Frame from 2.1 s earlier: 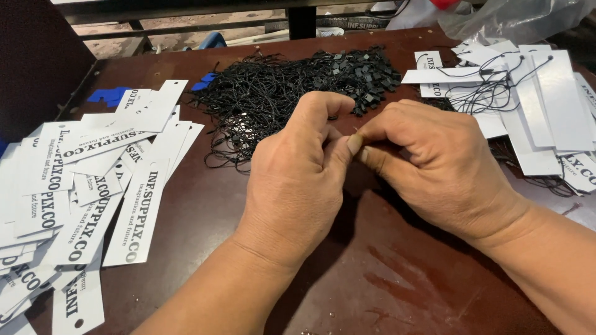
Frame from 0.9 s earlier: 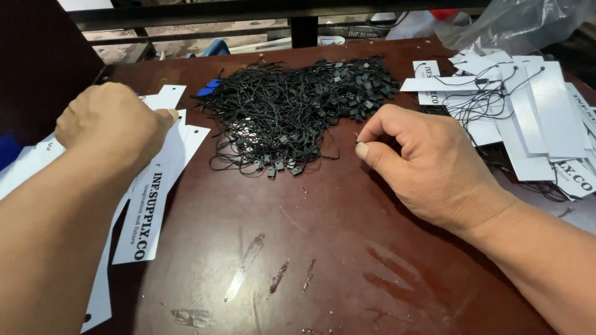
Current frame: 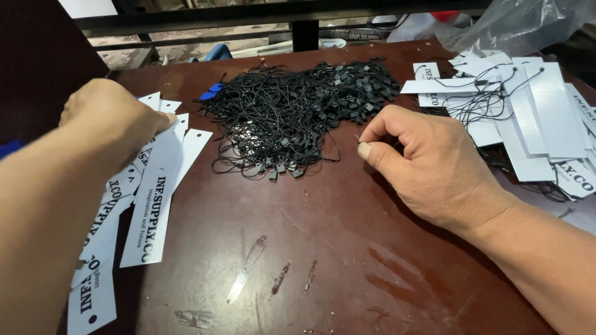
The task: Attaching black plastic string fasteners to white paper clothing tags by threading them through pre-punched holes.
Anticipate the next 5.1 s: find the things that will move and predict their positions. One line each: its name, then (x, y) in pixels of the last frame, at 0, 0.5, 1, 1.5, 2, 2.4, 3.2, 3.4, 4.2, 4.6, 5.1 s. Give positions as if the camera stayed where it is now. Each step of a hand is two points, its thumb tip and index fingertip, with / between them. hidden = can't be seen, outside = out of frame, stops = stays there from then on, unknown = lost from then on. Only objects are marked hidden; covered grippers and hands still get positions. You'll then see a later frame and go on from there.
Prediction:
white paper clothing tag: (149, 102) (169, 80) (355, 144) (332, 172) (347, 181) (350, 184) (396, 191) (391, 195) (346, 171) (409, 141) (515, 100)
black string fastener: (359, 140) (357, 140) hidden hidden hidden hidden hidden hidden (326, 151) (391, 101) (485, 70)
left hand: (175, 121)/(125, 124) (154, 115)/(160, 94) (354, 165)/(365, 135) (348, 166)/(354, 129) (356, 152)/(356, 134) (359, 157)/(364, 139) (341, 146)/(339, 162) (341, 147)/(338, 164) (304, 119)/(290, 129) (293, 125)/(283, 136) (333, 167)/(326, 175)
right hand: (367, 145)/(367, 155) (365, 146)/(366, 156) (371, 133)/(372, 142) (365, 143)/(366, 148) (366, 145)/(360, 147) (365, 138)/(366, 144) (378, 138)/(348, 163) (362, 164)/(348, 164) (335, 184)/(350, 153) (414, 108)/(421, 96) (516, 67)/(526, 50)

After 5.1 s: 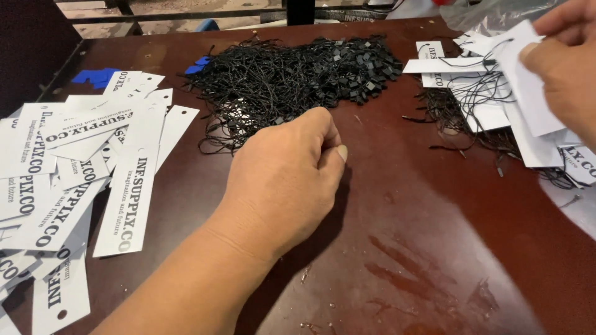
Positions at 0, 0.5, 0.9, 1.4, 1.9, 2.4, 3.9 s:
white paper clothing tag: (529, 82) (546, 81) stops
black string fastener: hidden hidden hidden hidden (324, 141) (334, 134) (335, 119)
left hand: (335, 150)/(327, 158) (236, 96)/(242, 88) (277, 123)/(278, 130) (262, 114)/(270, 118) (303, 134)/(314, 109) (303, 117)/(293, 99) (315, 124)/(316, 125)
right hand: (527, 48)/(539, 29) (423, 68)/(411, 59) (360, 115)/(349, 119) (320, 164)/(303, 158) (332, 151)/(344, 147) (351, 125)/(366, 136) (340, 142)/(334, 109)

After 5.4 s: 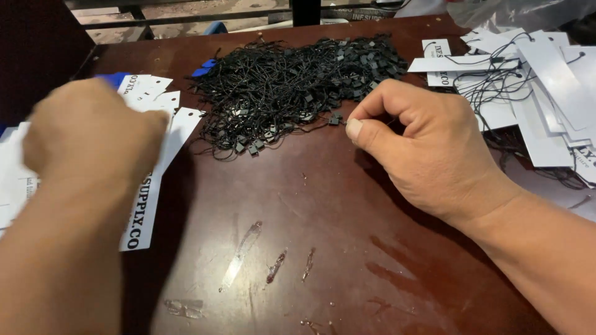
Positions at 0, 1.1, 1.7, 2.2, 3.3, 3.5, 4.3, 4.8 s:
white paper clothing tag: (143, 205) (106, 155) (105, 157) (297, 134) (336, 112) (321, 121) (356, 152) (363, 174)
black string fastener: (337, 120) (335, 117) (334, 117) hidden hidden (350, 112) hidden hidden
left hand: (160, 117)/(124, 117) (114, 115)/(91, 128) (111, 98)/(79, 122) (243, 31)/(233, 74) (306, 69)/(313, 74) (308, 68)/(319, 71) (363, 93)/(369, 124) (353, 106)/(348, 125)
right hand: (354, 123)/(356, 135) (357, 120)/(358, 133) (358, 118)/(358, 131) (338, 145)/(339, 152) (357, 120)/(360, 124) (362, 108)/(365, 115) (367, 103)/(374, 118) (360, 112)/(362, 136)

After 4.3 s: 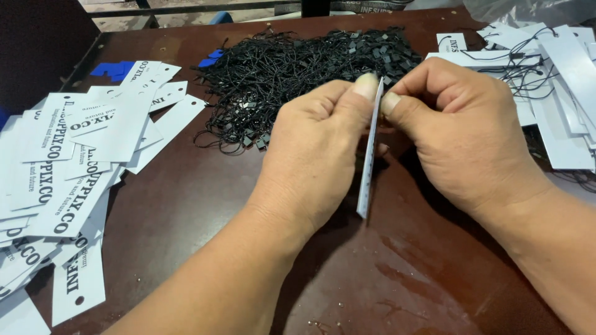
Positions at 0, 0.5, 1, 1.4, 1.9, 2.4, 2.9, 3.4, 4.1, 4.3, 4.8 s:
white paper clothing tag: (371, 149) (376, 173) (375, 169) (382, 126) (392, 118) (418, 87) (477, 83) (520, 87) (590, 94) stops
black string fastener: hidden hidden hidden (380, 98) (392, 77) (416, 85) (479, 59) (516, 56) (572, 51) stops
black string fastener: hidden hidden hidden hidden hidden hidden hidden hidden (360, 90) (360, 110) (386, 71)
left hand: (379, 87)/(383, 120) (366, 101)/(361, 121) (357, 98)/(355, 121) (324, 74)/(334, 96) (303, 59)/(328, 71) (370, 113)/(362, 129) (370, 114)/(358, 137) (261, 72)/(254, 61) (336, 111)/(353, 91) (332, 109)/(332, 113) (310, 87)/(309, 93)
right hand: (381, 98)/(388, 114) (373, 107)/(374, 132) (378, 125)/(369, 131) (410, 88)/(414, 110) (420, 86)/(420, 95) (450, 65)/(449, 71) (511, 42)/(519, 38) unknown

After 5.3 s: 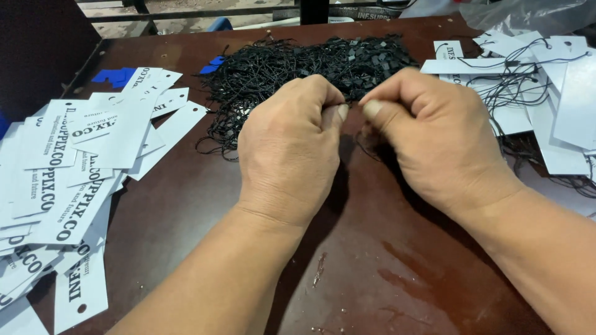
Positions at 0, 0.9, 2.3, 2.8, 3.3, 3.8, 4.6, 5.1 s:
white paper clothing tag: (125, 136) (125, 136) (183, 95) (363, 87) (360, 119) (344, 162) (402, 173) (397, 175)
black string fastener: (356, 104) (352, 119) (361, 140) (375, 133) (373, 100) (373, 142) hidden hidden
left hand: (335, 109)/(334, 113) (338, 112)/(344, 69) (167, 125)/(172, 110) (337, 115)/(356, 79) (347, 141)/(368, 100) (344, 102)/(371, 105) (350, 123)/(341, 122) (346, 116)/(335, 125)
right hand: (372, 107)/(363, 113) (352, 124)/(348, 113) (363, 116)/(366, 134) (374, 103)/(376, 117) (375, 101)/(377, 116) (370, 100)/(374, 114) (380, 119)/(354, 138) (361, 150)/(350, 139)

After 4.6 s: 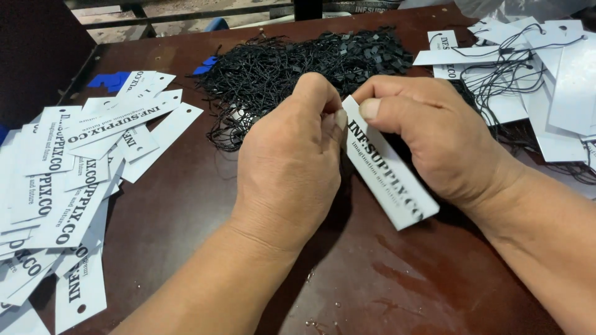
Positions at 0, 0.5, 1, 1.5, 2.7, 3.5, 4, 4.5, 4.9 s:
white paper clothing tag: (386, 166) (382, 168) (375, 137) (374, 141) hidden (551, 81) stops
black string fastener: hidden hidden (346, 104) (339, 103) hidden (523, 59) stops
black string fastener: hidden hidden hidden hidden hidden (312, 150) (321, 135) (394, 80) (420, 66)
left hand: (338, 118)/(329, 118) (333, 111)/(323, 120) (272, 83)/(259, 85) (336, 120)/(335, 127) (245, 117)/(260, 95) (249, 107)/(268, 89) (281, 106)/(299, 70) (290, 106)/(299, 107) (275, 109)/(291, 107)
right hand: (367, 112)/(343, 133) (351, 144)/(339, 134) (361, 111)/(356, 103) (359, 110)/(353, 105) unknown

